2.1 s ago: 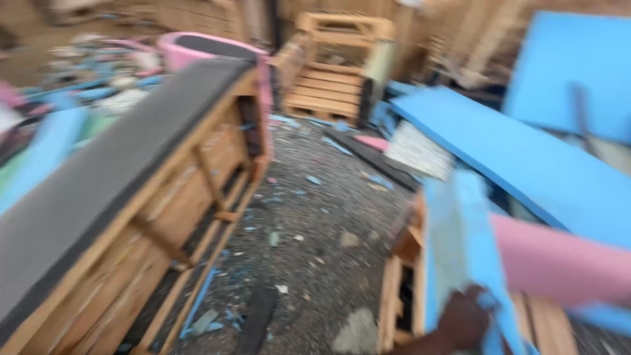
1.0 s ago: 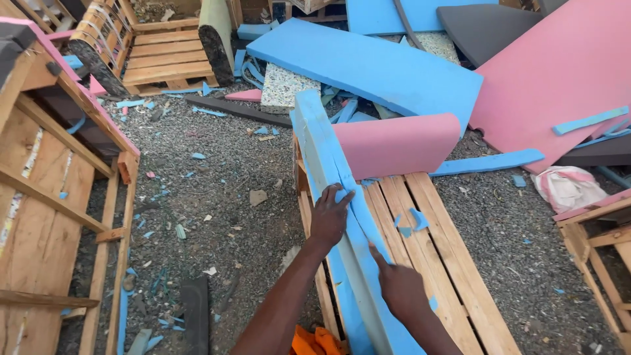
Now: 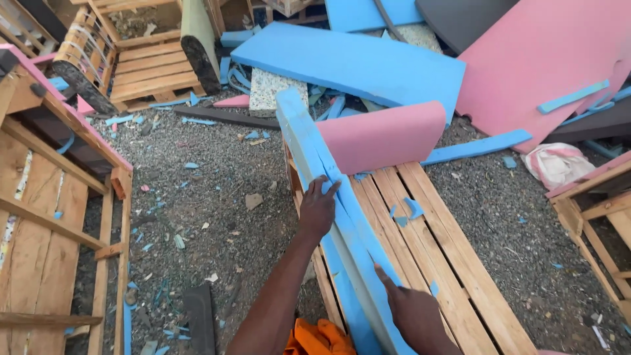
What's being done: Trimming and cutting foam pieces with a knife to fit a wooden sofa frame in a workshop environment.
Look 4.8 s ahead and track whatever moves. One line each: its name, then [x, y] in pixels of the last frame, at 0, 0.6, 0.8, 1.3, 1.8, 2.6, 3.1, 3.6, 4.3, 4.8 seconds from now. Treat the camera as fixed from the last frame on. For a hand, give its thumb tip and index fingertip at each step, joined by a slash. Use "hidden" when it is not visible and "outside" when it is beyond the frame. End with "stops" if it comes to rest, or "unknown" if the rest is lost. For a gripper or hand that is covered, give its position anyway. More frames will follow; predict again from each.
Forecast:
blue foam slab with a grey-stained face: [337, 207] [340, 210] [341, 210] [341, 215] [335, 214] [364, 241] [360, 238] stops
long thin knife: [373, 261] [370, 252] [369, 251] [378, 271] [395, 297] [410, 322] [399, 303] [419, 337] outside outside
left hand: [332, 195]/[339, 179] [358, 239]/[363, 227] [358, 241]/[366, 229] [353, 241]/[366, 229] [349, 241]/[365, 228] [399, 281]/[388, 268] [389, 289]/[394, 276] [388, 285]/[398, 272] [391, 285]/[406, 273] [376, 289]/[403, 273]
right hand: [388, 290]/[376, 261] [381, 277]/[369, 253] [387, 283]/[373, 258] [400, 307]/[382, 277] [417, 332]/[399, 300] [411, 336]/[418, 327] [414, 338]/[415, 321] outside outside outside

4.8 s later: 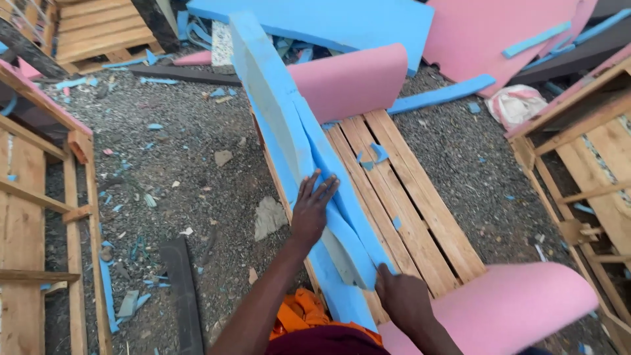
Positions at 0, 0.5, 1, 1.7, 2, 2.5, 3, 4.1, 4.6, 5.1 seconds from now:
blue foam slab with a grey-stained face: [300, 148] [301, 142] [307, 145] [297, 159] [296, 158] [296, 154] [313, 154] stops
long thin knife: [376, 266] [389, 288] [398, 306] [375, 292] [373, 292] [377, 290] [388, 284] [388, 304] [380, 291] [378, 287]
left hand: [317, 197]/[338, 178] [321, 194]/[344, 177] [312, 201]/[339, 182] [321, 209]/[324, 194] [320, 209]/[326, 193] [333, 208]/[327, 196] [351, 203]/[342, 205] [340, 205]/[334, 208] [334, 206]/[329, 208] [333, 209]/[328, 207]
right hand: [379, 283]/[385, 276] [396, 305]/[399, 296] [400, 328]/[406, 320] [373, 309]/[380, 307] [373, 308]/[379, 308] [377, 300]/[383, 305] [393, 292]/[398, 295] [393, 316]/[398, 319] [384, 301]/[390, 304] [383, 300]/[386, 300]

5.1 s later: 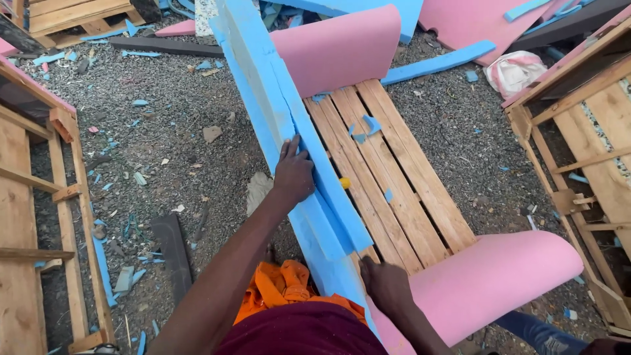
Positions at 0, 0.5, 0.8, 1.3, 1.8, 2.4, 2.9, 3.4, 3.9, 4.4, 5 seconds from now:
blue foam slab with a grey-stained face: [287, 123] [289, 124] [287, 129] [290, 130] [292, 126] [288, 130] [288, 128] [274, 131] [279, 129] stops
long thin knife: [360, 257] [367, 266] [359, 263] [366, 273] [363, 261] [364, 275] [358, 265] [358, 260] [358, 255] [355, 261] [354, 253]
right hand: [364, 269]/[368, 270] [371, 282]/[376, 283] [364, 275]/[366, 271] [371, 284]/[377, 288] [365, 269]/[370, 276] [372, 288]/[375, 290] [357, 269]/[362, 276] unknown

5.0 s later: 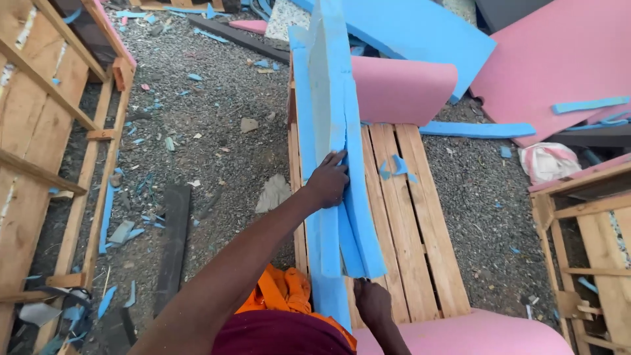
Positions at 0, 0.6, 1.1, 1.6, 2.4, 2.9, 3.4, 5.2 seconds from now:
blue foam slab with a grey-stained face: [335, 136] [336, 143] [333, 143] [336, 141] [340, 135] [333, 136] [330, 138] [320, 42]
long thin knife: [359, 280] [354, 291] [350, 286] [352, 289] hidden hidden [437, 176] [347, 91]
left hand: [342, 197]/[342, 193] [339, 196]/[341, 191] [338, 196]/[338, 192] [338, 197]/[340, 195] [338, 192]/[340, 184] [342, 198]/[341, 188] [350, 202]/[348, 196] outside

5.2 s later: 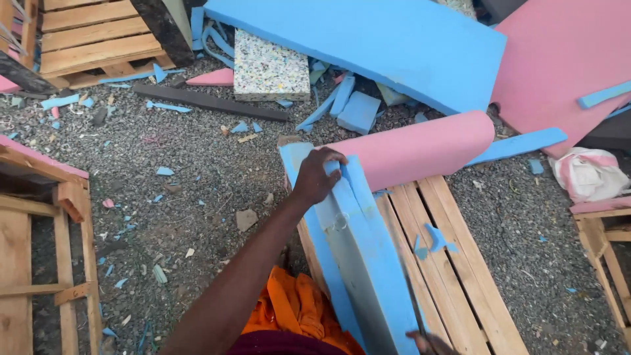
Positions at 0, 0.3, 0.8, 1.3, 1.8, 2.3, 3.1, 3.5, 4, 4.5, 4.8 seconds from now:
blue foam slab with a grey-stained face: [367, 256] [359, 238] [359, 233] [358, 231] [346, 230] [346, 229] [352, 232] [350, 234] [354, 246] [359, 245] [368, 240]
long thin knife: [412, 296] [371, 230] [388, 253] [375, 232] [349, 194] [353, 203] [360, 220] [363, 230] [360, 232] [356, 220] [366, 227]
left hand: [341, 170]/[346, 161] [330, 172]/[339, 163] [326, 174]/[336, 165] [328, 172]/[341, 163] [331, 173]/[344, 162] [330, 174]/[342, 163] [323, 177]/[343, 162] [319, 180]/[342, 161] [345, 196]/[343, 194] [340, 200]/[353, 191] [349, 197]/[362, 190]
right hand: [408, 342]/[411, 325] [409, 282]/[406, 272] [421, 293]/[420, 282] [401, 285]/[401, 271] [357, 210]/[363, 199] [362, 220]/[365, 211] [368, 232]/[375, 231] [369, 240]/[375, 240] [363, 239]/[368, 235] [361, 238]/[358, 217] [378, 250]/[370, 226]

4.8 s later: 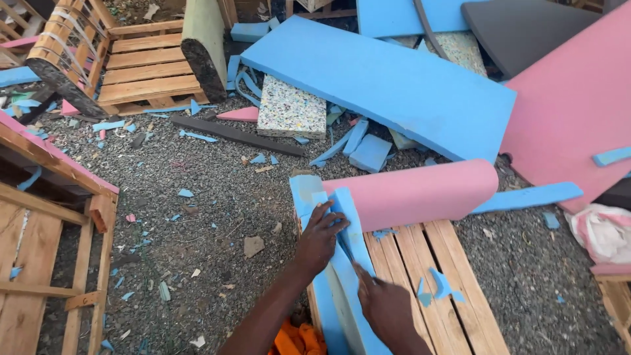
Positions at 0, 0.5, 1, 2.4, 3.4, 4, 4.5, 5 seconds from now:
blue foam slab with a grey-stained face: [351, 271] [349, 271] [347, 278] [344, 275] [349, 299] [344, 322] [357, 318] [361, 329]
long thin knife: [352, 259] [351, 258] [352, 272] [354, 283] [349, 291] [355, 332] [364, 322] [373, 350]
left hand: [336, 229]/[349, 224] [332, 230]/[349, 223] [323, 231]/[345, 224] [316, 235]/[345, 227] [342, 270]/[335, 270] [329, 282]/[344, 275] [332, 277]/[357, 268] [329, 278]/[362, 270]
right hand: [361, 284]/[355, 259] [358, 283]/[352, 263] [364, 295]/[356, 274] [366, 310]/[358, 290] [356, 314]/[351, 292] outside/[359, 333] [377, 351]/[370, 328] outside

